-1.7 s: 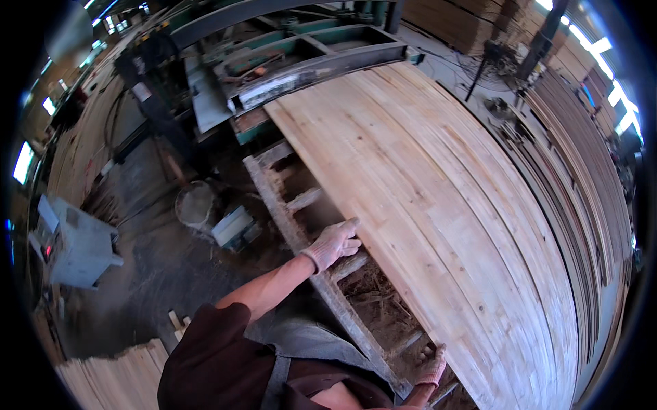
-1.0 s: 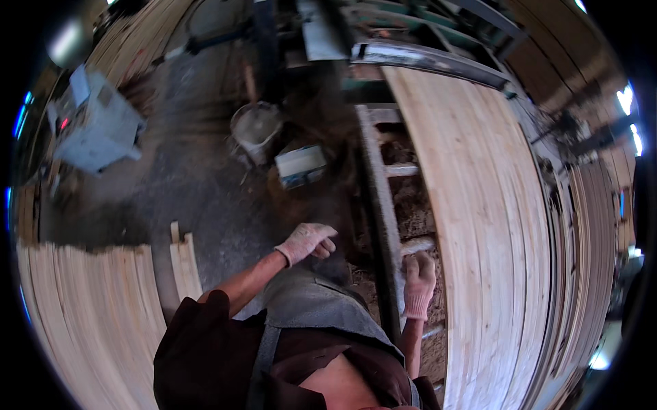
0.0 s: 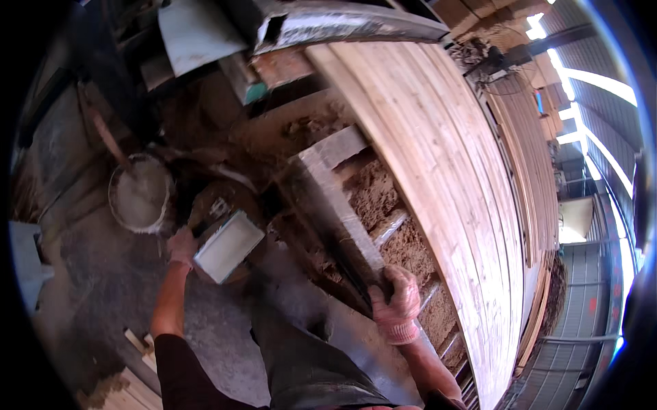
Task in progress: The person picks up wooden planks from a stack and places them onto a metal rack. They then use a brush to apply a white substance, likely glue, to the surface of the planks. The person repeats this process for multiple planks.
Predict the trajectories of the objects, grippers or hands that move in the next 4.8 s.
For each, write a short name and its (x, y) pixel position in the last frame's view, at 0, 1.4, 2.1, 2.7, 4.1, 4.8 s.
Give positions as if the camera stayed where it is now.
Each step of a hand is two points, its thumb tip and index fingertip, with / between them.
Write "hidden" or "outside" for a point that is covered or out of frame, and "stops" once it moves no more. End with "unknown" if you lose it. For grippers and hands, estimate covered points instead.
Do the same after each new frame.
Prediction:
putty knife with black handle: (206, 220) (427, 103) (415, 75) (398, 50) (428, 59) (430, 63)
left hand: (200, 236)/(189, 232) (382, 187)/(371, 182) (364, 195)/(362, 183) (367, 193)/(365, 181) (359, 196)/(359, 183) (351, 207)/(354, 187)
right hand: (375, 288)/(389, 270) (425, 119)/(422, 118) (420, 86)/(414, 89) (407, 62)/(401, 64) (427, 69)/(426, 69) (433, 74)/(433, 72)

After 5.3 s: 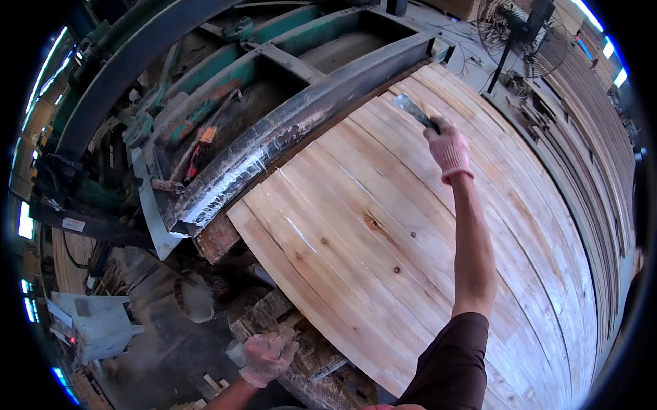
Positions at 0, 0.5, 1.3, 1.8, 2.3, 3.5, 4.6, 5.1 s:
putty knife with black handle: (417, 113) (402, 199) (393, 119) (395, 107) (397, 88) (284, 402) (249, 361) (259, 356)
left hand: (295, 346)/(291, 335) (298, 342)/(292, 338) (298, 343)/(290, 338) (300, 345)/(295, 335) (302, 346)/(295, 337) (306, 333)/(303, 324) (286, 368)/(296, 372) (288, 363)/(296, 369)
right hand: (429, 129)/(434, 121) (418, 224)/(426, 199) (392, 133)/(400, 134) (382, 106)/(378, 112) (381, 95)/(376, 102) outside/(289, 408) (259, 375)/(259, 362) (268, 367)/(272, 363)

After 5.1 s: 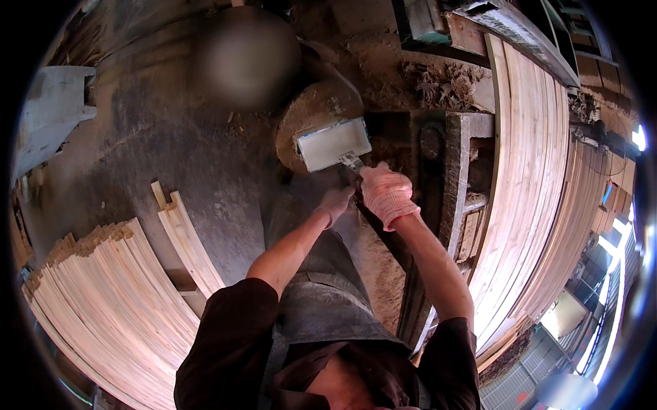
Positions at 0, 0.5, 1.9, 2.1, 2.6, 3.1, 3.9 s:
putty knife with black handle: (356, 165) (377, 164) (364, 155) (353, 158) (351, 158) (352, 161) (371, 170)
right hand: (367, 183)/(370, 180) (395, 182)/(393, 172) (376, 157)/(375, 153) (369, 157)/(368, 154) (362, 159)/(365, 154) (366, 161)/(372, 161) (385, 166)/(382, 173)

